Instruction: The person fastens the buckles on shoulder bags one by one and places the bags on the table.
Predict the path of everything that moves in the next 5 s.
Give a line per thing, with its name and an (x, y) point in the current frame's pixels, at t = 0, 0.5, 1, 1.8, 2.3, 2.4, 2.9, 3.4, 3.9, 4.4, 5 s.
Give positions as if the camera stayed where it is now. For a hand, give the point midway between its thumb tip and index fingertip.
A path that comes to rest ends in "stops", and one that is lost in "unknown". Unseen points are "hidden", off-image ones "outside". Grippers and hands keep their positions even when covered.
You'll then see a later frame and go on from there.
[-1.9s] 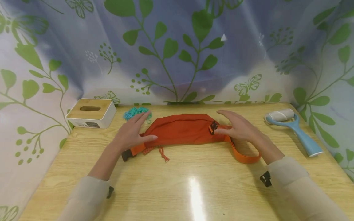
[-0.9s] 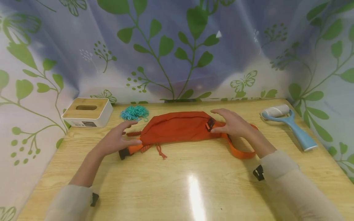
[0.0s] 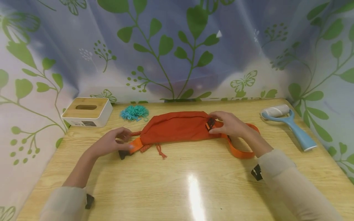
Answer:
left hand: (136, 138) (135, 142) (134, 144) (137, 134) (142, 128) (143, 127) (149, 123) (152, 120) (157, 118) (161, 118) (165, 119)
right hand: (207, 123) (208, 124) (206, 123) (205, 121) (206, 119) (207, 118) (207, 117) (206, 115) (207, 114) (205, 115) (201, 117)

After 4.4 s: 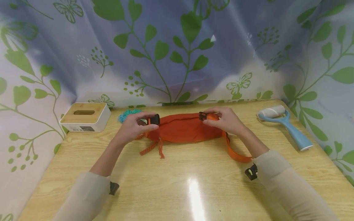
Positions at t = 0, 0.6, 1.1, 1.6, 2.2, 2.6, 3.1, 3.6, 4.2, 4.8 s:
left hand: (158, 121) (163, 122) (165, 124) (167, 124) (168, 125) (169, 125) (169, 125) (170, 126) stops
right hand: (202, 118) (199, 120) (195, 122) (193, 123) (190, 123) (189, 124) (186, 126) (184, 127) (184, 129) (182, 128)

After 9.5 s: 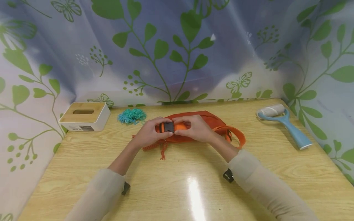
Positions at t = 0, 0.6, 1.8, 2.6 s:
left hand: (173, 127) (173, 127) (173, 131) (172, 135)

